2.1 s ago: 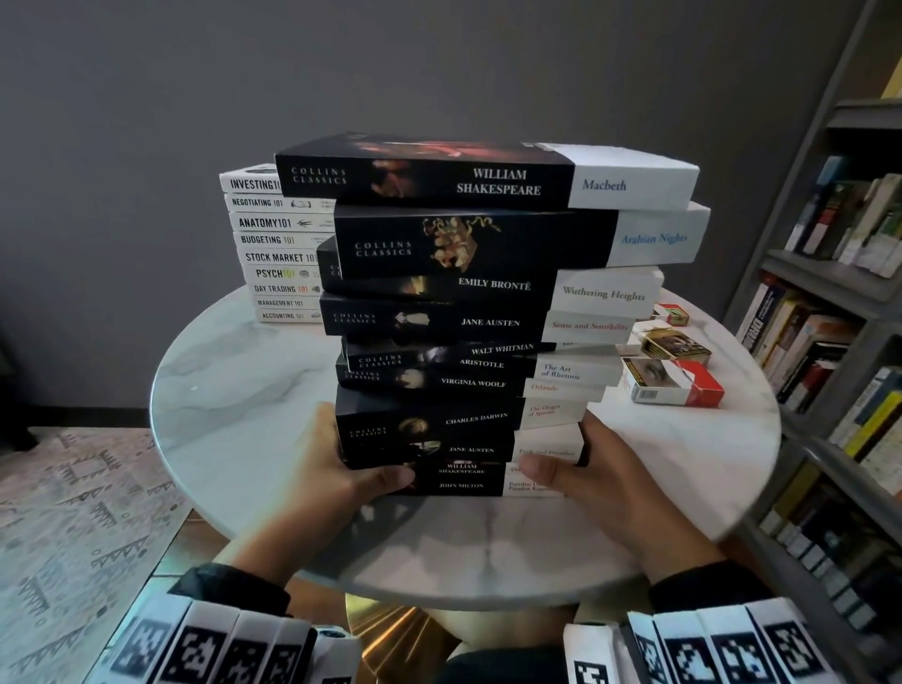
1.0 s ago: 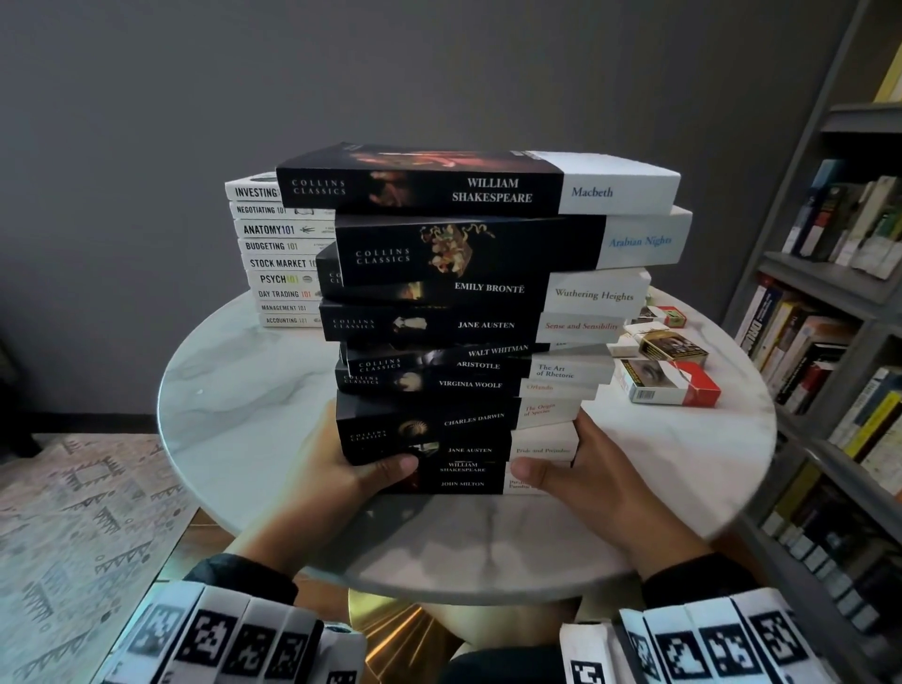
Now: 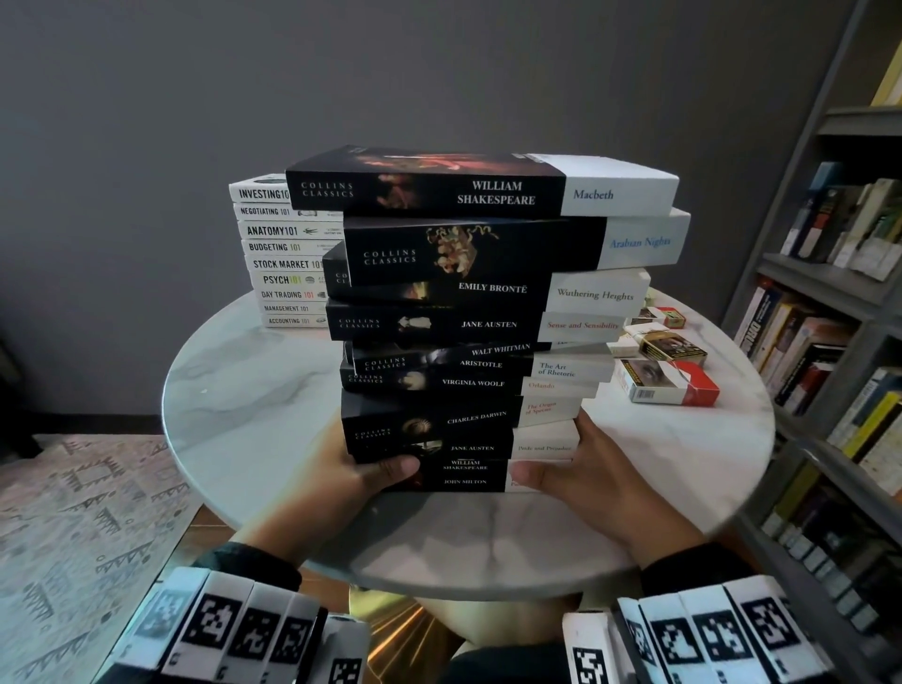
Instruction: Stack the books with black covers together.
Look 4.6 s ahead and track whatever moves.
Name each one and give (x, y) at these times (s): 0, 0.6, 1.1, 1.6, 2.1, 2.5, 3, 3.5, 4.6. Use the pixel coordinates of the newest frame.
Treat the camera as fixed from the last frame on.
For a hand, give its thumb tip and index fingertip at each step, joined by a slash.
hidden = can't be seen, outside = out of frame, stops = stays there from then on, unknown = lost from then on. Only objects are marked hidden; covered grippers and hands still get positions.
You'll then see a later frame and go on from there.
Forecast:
left hand: (428, 478)/(414, 424) (427, 488)/(418, 425) (426, 470)/(418, 417) (419, 466)/(416, 416) (399, 442)/(401, 401) (396, 433)/(397, 396) (391, 433)/(395, 399) (418, 446)/(401, 395) (414, 438)/(407, 406)
right hand: (512, 474)/(522, 403) (513, 486)/(520, 413) (506, 469)/(508, 393) (503, 465)/(514, 387) (523, 432)/(526, 393) (525, 430)/(528, 385) (544, 428)/(531, 392) (505, 459)/(515, 391) (503, 444)/(520, 384)

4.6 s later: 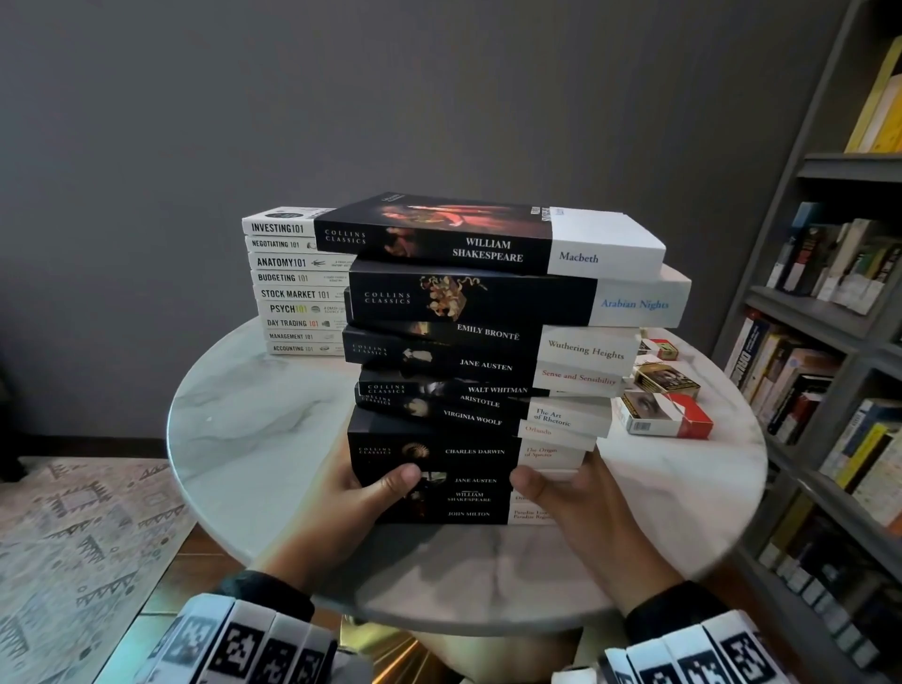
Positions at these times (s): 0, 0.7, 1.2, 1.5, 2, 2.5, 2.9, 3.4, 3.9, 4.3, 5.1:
left hand: (423, 472)/(413, 437) (413, 480)/(412, 441) (413, 474)/(410, 437) (411, 478)/(414, 442) (407, 476)/(412, 448) (409, 473)/(410, 448) (410, 480)/(413, 451) (414, 477)/(413, 446) (423, 504)/(412, 450) (418, 470)/(406, 416) (422, 425)/(408, 375)
right hand: (507, 477)/(522, 416) (515, 475)/(518, 422) (518, 472)/(518, 421) (520, 472)/(518, 422) (522, 471)/(517, 424) (524, 470)/(517, 422) (526, 471)/(515, 421) (525, 474)/(515, 426) (511, 506)/(519, 444) (512, 486)/(518, 419) (533, 449)/(533, 383)

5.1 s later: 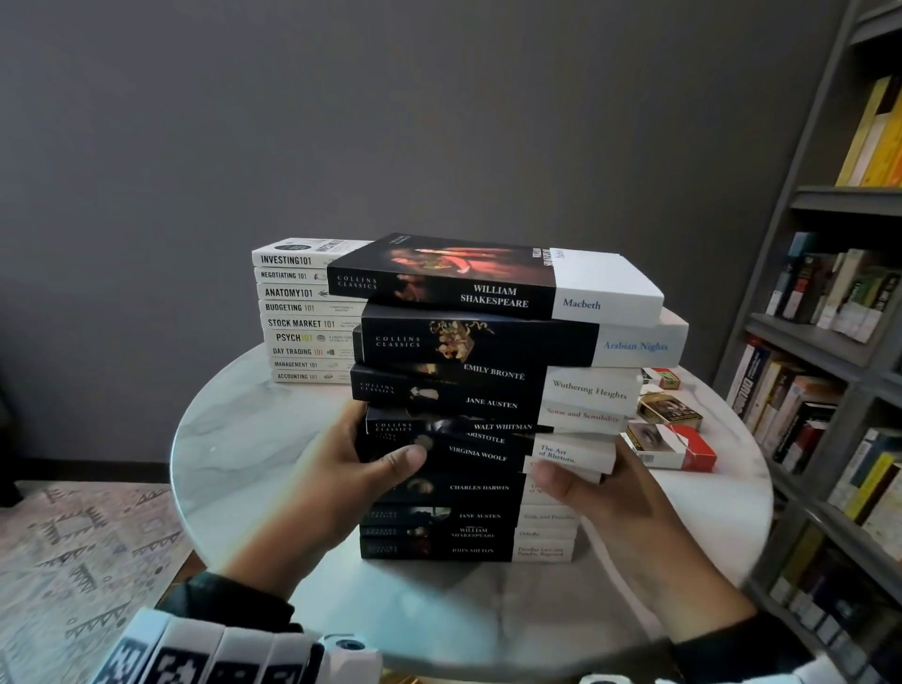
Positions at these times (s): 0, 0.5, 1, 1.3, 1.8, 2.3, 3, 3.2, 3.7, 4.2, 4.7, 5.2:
left hand: (427, 461)/(413, 410) (428, 489)/(392, 414) (422, 476)/(418, 441) (441, 487)/(422, 444) (424, 477)/(424, 443) (431, 482)/(426, 443) (433, 470)/(437, 442) (437, 462)/(436, 441) (443, 441)/(438, 441) (438, 456)/(441, 432) (436, 492)/(431, 455) (435, 494)/(426, 448)
right hand: (538, 489)/(537, 419) (536, 467)/(524, 423) (529, 463)/(523, 427) (536, 467)/(531, 407) (524, 476)/(529, 416) (527, 480)/(521, 420) (547, 469)/(532, 391) (542, 469)/(530, 397) (547, 466)/(529, 400) (540, 460)/(531, 399) (538, 481)/(530, 409) (538, 483)/(531, 408)

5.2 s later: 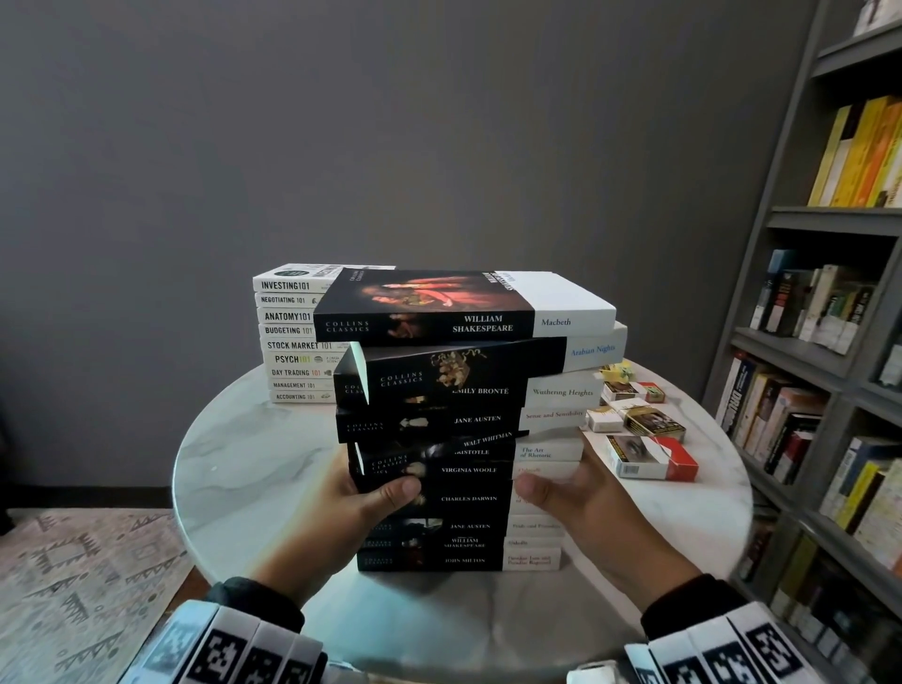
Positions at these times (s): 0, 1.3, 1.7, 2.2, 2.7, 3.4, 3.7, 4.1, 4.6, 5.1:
left hand: (425, 502)/(418, 462) (415, 450)/(417, 465) (411, 456)/(420, 465) (406, 479)/(395, 417) (386, 442)/(396, 422) (387, 437)/(397, 410) (393, 435)/(398, 416) (403, 442)/(399, 412) (412, 453)/(402, 402) (420, 451)/(408, 404)
right hand: (520, 491)/(518, 422) (541, 472)/(522, 411) (544, 473)/(523, 411) (533, 460)/(534, 397) (536, 464)/(545, 391) (533, 441)/(539, 396) (537, 448)/(538, 399) (542, 454)/(532, 382) (530, 452)/(525, 383) (532, 454)/(525, 383)

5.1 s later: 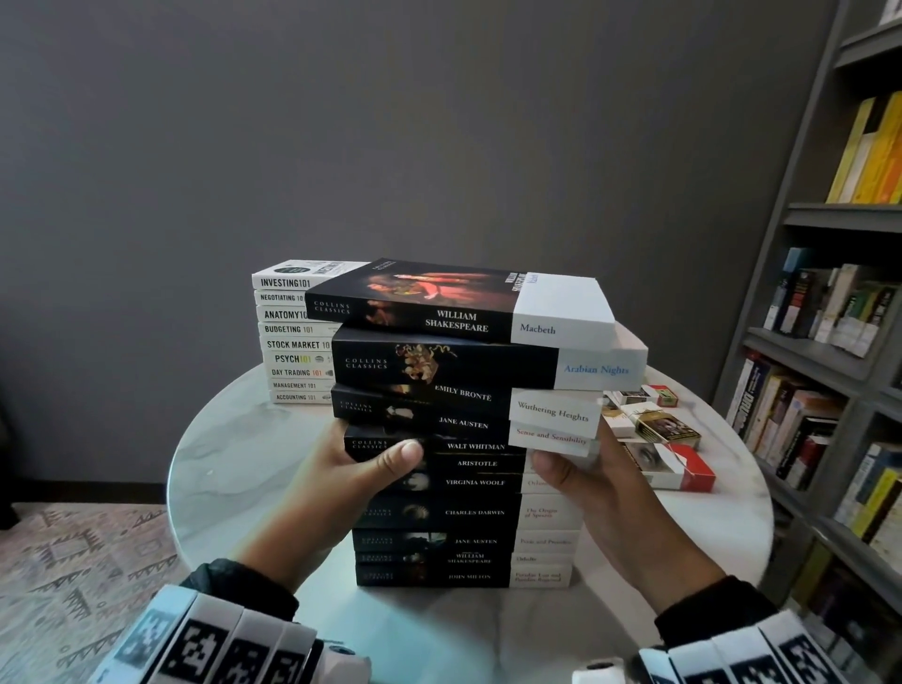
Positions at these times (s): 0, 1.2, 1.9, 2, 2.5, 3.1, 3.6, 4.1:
left hand: (423, 466)/(410, 411) (394, 436)/(401, 394) (414, 441)/(404, 387) (417, 439)/(404, 387) (414, 437)/(398, 390) (411, 440)/(404, 396) (420, 463)/(410, 418) (421, 476)/(415, 427)
right hand: (545, 472)/(535, 390) (593, 457)/(540, 398) (566, 462)/(531, 399) (566, 460)/(531, 398) (564, 458)/(534, 400) (564, 458)/(533, 401) (564, 462)/(532, 402) (547, 482)/(524, 416)

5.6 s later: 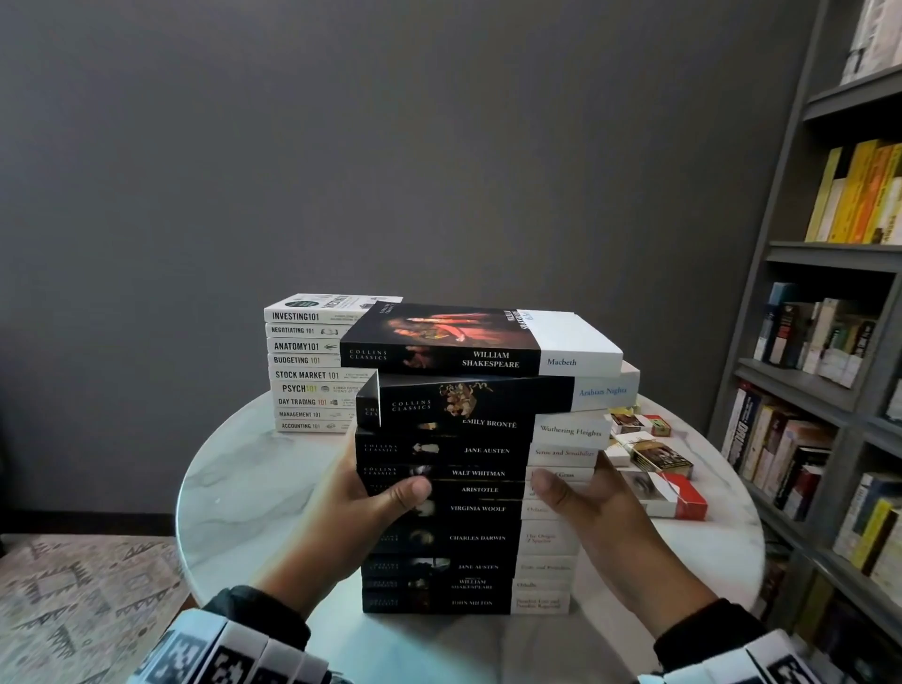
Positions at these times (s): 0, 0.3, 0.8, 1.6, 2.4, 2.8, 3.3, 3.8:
left hand: (433, 492)/(411, 437) (411, 458)/(411, 426) (390, 410)/(385, 368) (401, 412)/(399, 371) (398, 412)/(398, 382) (397, 410)/(396, 382) (415, 443)/(412, 405) (417, 437)/(412, 404)
right hand: (528, 485)/(526, 438) (551, 486)/(528, 431) (565, 456)/(535, 404) (585, 452)/(541, 408) (585, 450)/(544, 417) (586, 451)/(545, 413) (569, 453)/(537, 407) (565, 449)/(535, 404)

